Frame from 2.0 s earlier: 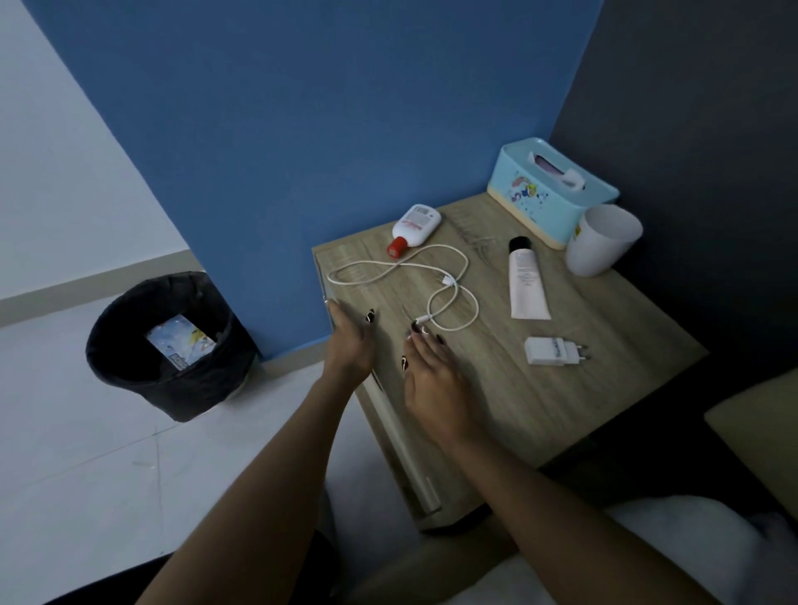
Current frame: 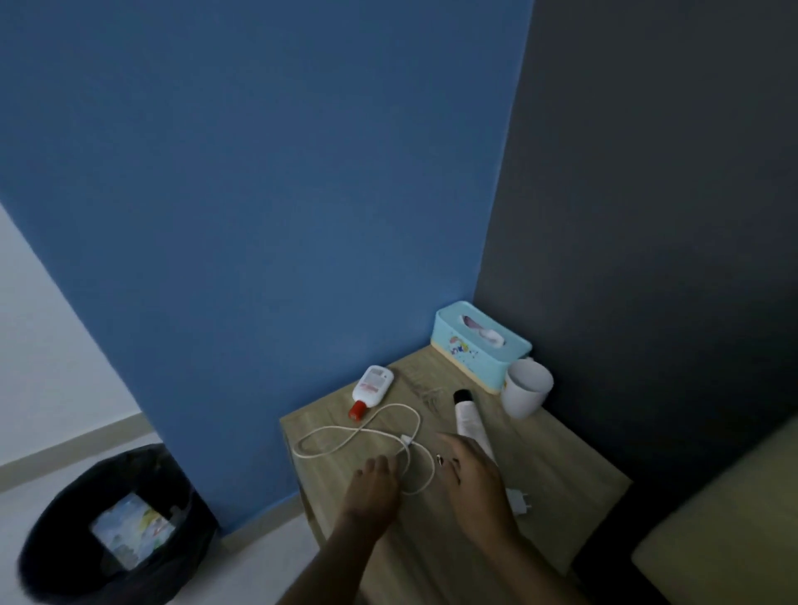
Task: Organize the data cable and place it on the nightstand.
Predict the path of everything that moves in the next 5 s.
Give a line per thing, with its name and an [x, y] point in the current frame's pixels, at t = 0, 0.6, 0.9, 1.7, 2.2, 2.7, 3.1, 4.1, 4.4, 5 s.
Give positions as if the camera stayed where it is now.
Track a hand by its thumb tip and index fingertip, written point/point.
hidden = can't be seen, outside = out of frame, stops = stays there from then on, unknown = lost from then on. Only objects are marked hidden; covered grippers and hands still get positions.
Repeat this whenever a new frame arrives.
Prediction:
white data cable: [378, 439] [423, 443] [419, 405] [358, 343] [302, 296] [315, 357] [342, 351] [313, 332] [236, 270] [230, 263]
left hand: [399, 479]/[395, 459] [386, 379]/[401, 364] [327, 212]/[340, 267] [288, 363]/[324, 367] [299, 233]/[329, 208] [245, 343]/[263, 355] [295, 271]/[259, 324] [288, 272]/[241, 323] [196, 164]/[194, 200] [277, 252]/[304, 265]
right hand: [435, 451]/[426, 444] [424, 398]/[414, 355] [425, 283]/[411, 292] [390, 329]/[378, 344] [291, 351]/[282, 377] [322, 364]/[318, 395] [324, 291]/[294, 304] [301, 262]/[283, 291] [236, 354]/[218, 384] [301, 425]/[277, 403]

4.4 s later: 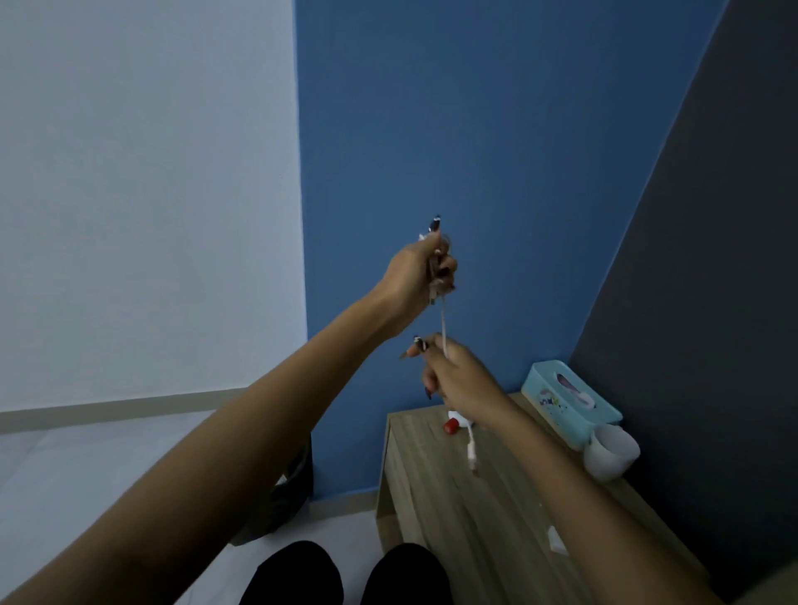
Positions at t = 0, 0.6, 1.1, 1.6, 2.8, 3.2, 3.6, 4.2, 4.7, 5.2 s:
white data cable: [439, 293] [433, 288] [442, 324] [452, 334] [458, 306] [457, 304] [454, 310] [449, 304] [452, 310] [461, 322]
left hand: [439, 236]/[443, 256] [467, 288]/[481, 298] [459, 335]/[453, 354] [455, 298]/[449, 323] [450, 263]/[447, 295] [453, 267]/[440, 295] [448, 278]/[433, 297] [450, 266]/[440, 259] [439, 273]/[449, 278] [455, 295]/[447, 309]
right hand: [425, 340]/[410, 355] [448, 395]/[432, 379] [485, 359]/[483, 368] [481, 318]/[467, 336] [488, 314]/[478, 320] [482, 313]/[446, 312] [460, 315]/[454, 310] [459, 316]/[460, 299] [477, 298]/[470, 281] [484, 307]/[494, 299]

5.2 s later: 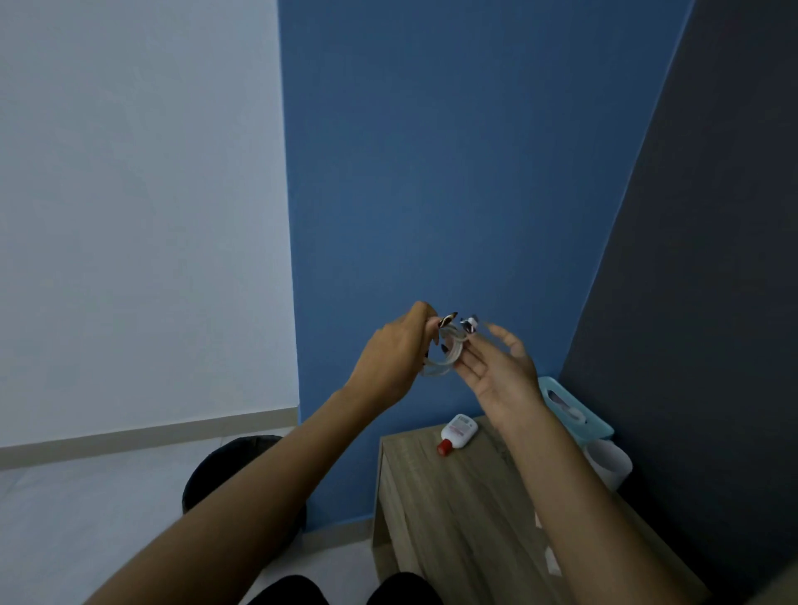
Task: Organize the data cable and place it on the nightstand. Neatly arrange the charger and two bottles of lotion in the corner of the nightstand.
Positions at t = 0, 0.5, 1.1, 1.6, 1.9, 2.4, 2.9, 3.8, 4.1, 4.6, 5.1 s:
white data cable: [446, 343] [443, 337] [438, 348] [451, 337] [467, 346] [479, 350] [524, 399] [654, 539] [665, 570] [658, 563] [647, 546]
left hand: [439, 318]/[433, 332] [429, 301]/[433, 324] [426, 310]/[427, 332] [451, 309]/[438, 311] [453, 314]/[458, 327] [458, 350]/[465, 351] [503, 394]/[506, 397] [566, 520]/[549, 490] [549, 530]/[541, 489] [547, 528]/[536, 485] [589, 586]/[586, 542]
right hand: [469, 329]/[479, 320] [454, 355]/[440, 327] [448, 352]/[436, 348] [466, 337]/[453, 333] [484, 342]/[474, 336] [497, 338]/[494, 328] [551, 395]/[546, 392] [676, 556]/[666, 550] [701, 587]/[687, 574] [689, 580]/[695, 579] [616, 584]/[627, 584]

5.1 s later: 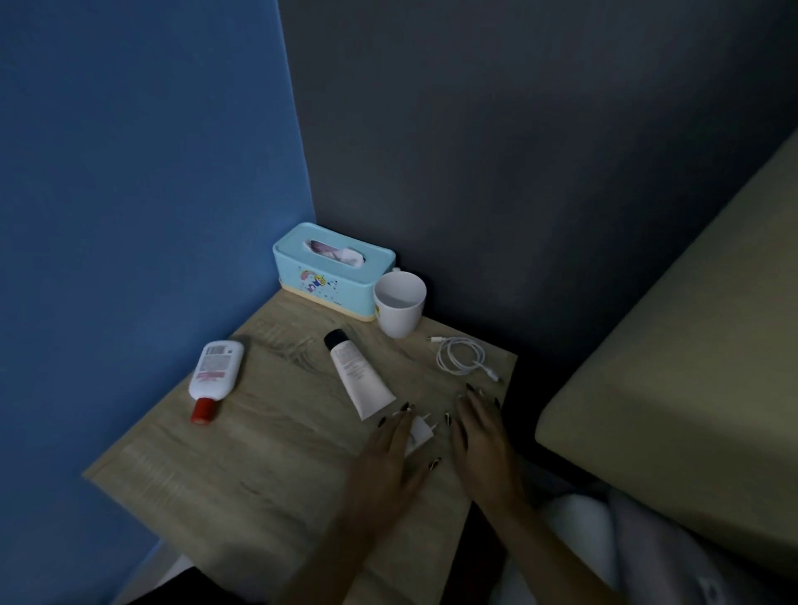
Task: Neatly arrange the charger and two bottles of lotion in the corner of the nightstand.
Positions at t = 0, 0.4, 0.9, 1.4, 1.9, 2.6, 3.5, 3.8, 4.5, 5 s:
white charger plug: [418, 432] [418, 435] [419, 348] [415, 356] [411, 363] stops
white lotion bottle with red cap: [214, 377] [214, 377] [214, 377] [214, 377] [214, 377] [223, 361] [230, 382] [231, 382] [227, 369] [266, 343]
pale pink lotion tube with black cap: [359, 375] [359, 375] [359, 375] [359, 375] [359, 375] [351, 363] [355, 360] [357, 359] [362, 356] [354, 329]
left hand: [436, 458]/[414, 404] [423, 448]/[414, 406] [428, 353]/[408, 324] [426, 359]/[396, 328] [392, 393]/[379, 369] [229, 365]/[197, 326] [241, 368]/[204, 329] [242, 365]/[199, 316] [250, 381]/[208, 363] [274, 361]/[246, 339]
right hand: [453, 419]/[459, 403] [453, 421]/[457, 409] [456, 412]/[458, 406] [454, 418]/[459, 401] [461, 412]/[465, 416] [322, 368]/[338, 321] unknown

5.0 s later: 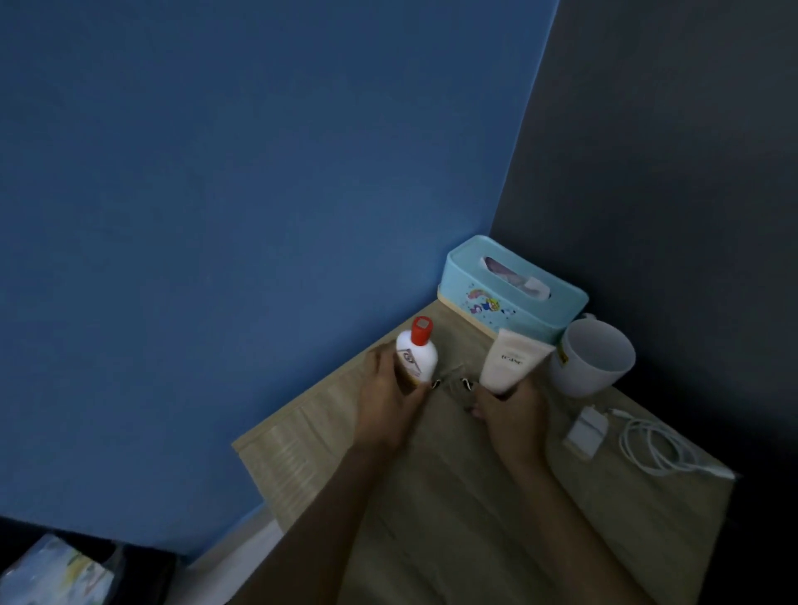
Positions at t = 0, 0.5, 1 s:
white lotion bottle with red cap: [416, 353] [449, 302] [450, 301]
pale pink lotion tube with black cap: [509, 364] [498, 316] [500, 316]
left hand: [432, 381]/[405, 346] [459, 334]/[437, 303] [460, 333]/[437, 301]
right hand: [473, 389]/[489, 381] [473, 343]/[492, 341] [476, 344]/[494, 341]

